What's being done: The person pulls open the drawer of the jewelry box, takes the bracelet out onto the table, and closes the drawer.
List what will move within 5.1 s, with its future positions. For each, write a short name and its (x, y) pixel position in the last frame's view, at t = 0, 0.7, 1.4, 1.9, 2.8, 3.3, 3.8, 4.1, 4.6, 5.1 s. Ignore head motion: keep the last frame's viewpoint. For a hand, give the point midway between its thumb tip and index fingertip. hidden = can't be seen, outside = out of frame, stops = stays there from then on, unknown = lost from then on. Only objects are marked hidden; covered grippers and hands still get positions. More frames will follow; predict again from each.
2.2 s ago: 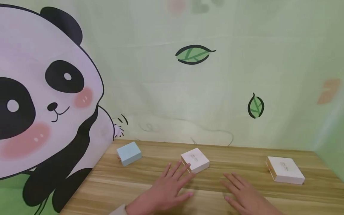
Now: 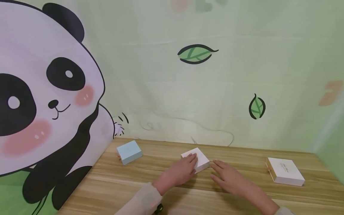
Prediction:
small white jewelry box: (196, 160) (193, 158) (192, 156) (190, 155) (191, 155) (191, 155) (190, 156) stops
left hand: (193, 159) (193, 158) (197, 152) (193, 156) (190, 153) (189, 153) (188, 154) (187, 155) (188, 156) (191, 153)
right hand: (206, 164) (204, 163) (206, 159) (206, 159) (207, 159) (205, 160) (206, 156) (208, 159) (208, 157) (204, 157)

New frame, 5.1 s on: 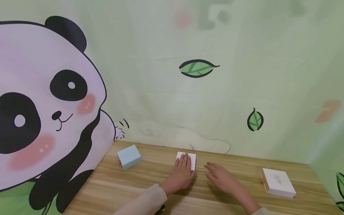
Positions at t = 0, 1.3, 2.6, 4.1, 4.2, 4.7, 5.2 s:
small white jewelry box: (186, 162) (193, 164) stops
right hand: (201, 164) (202, 165) (200, 159) (200, 160) (201, 161) (206, 162) (212, 162)

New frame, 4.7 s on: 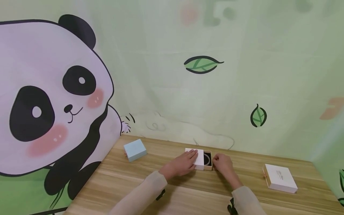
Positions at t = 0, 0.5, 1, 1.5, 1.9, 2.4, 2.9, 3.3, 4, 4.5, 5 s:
right hand: (209, 157) (215, 157) (216, 158) (217, 158) (219, 158) (217, 157) (217, 155) (208, 151) (200, 154) stops

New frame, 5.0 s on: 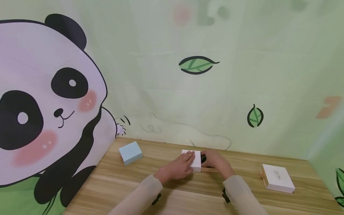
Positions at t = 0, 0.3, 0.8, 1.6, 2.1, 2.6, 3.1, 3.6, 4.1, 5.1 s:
pale bangle bracelet: (207, 159) (207, 159) (207, 159) (207, 160) (206, 170) (203, 178) (201, 181) (201, 181) (202, 182) (200, 180)
right hand: (197, 157) (197, 157) (198, 157) (199, 158) (197, 166) (193, 172) (192, 176) (191, 177) (198, 177) (198, 173)

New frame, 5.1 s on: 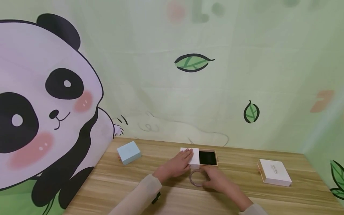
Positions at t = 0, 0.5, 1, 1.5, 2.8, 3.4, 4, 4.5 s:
right hand: (197, 171) (212, 162) (215, 161) (212, 160) (204, 160) (203, 160) (200, 159) (196, 159)

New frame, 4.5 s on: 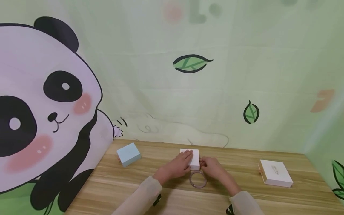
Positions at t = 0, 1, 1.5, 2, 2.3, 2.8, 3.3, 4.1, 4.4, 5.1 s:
small white jewelry box: (190, 159) (190, 159) (190, 160) (190, 159) (191, 158) (192, 159) (192, 158) (197, 158) (197, 156) (196, 155)
left hand: (188, 156) (188, 155) (188, 156) (188, 156) (186, 155) (188, 157) (192, 159) (193, 162) (193, 160) (193, 159)
right hand: (196, 160) (201, 162) (205, 168) (207, 168) (209, 169) (210, 170) stops

